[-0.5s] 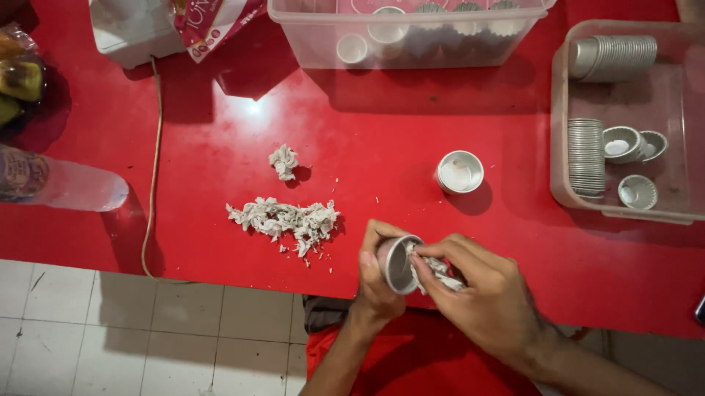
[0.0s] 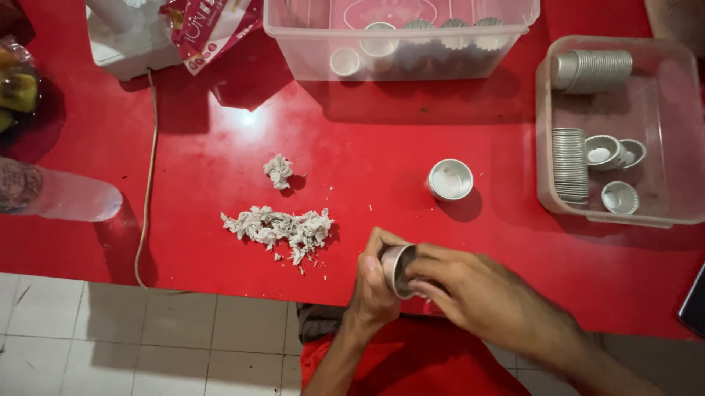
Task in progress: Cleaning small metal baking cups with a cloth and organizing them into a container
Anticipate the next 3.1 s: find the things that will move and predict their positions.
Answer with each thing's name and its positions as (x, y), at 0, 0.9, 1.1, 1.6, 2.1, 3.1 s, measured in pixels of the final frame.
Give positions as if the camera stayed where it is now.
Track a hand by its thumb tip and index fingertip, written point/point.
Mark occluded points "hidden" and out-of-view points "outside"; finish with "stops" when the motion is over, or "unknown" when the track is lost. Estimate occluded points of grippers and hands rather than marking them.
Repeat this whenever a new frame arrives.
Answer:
small metal baking cup: (400, 271) (392, 253) (408, 254) (407, 270) (369, 226) (450, 199)
crumpled white cloth: (426, 282) (417, 293) (428, 276) (439, 273) (467, 276) (495, 226)
left hand: (374, 257)/(405, 254) (375, 250)/(391, 235) (388, 252)/(411, 239) (379, 266)/(413, 250) (345, 242)/(357, 211) (452, 232)/(459, 163)
right hand: (412, 289)/(409, 288) (402, 281)/(405, 277) (415, 257)/(423, 258) (421, 265)/(426, 265) (459, 270)/(457, 265) (475, 220)/(477, 212)

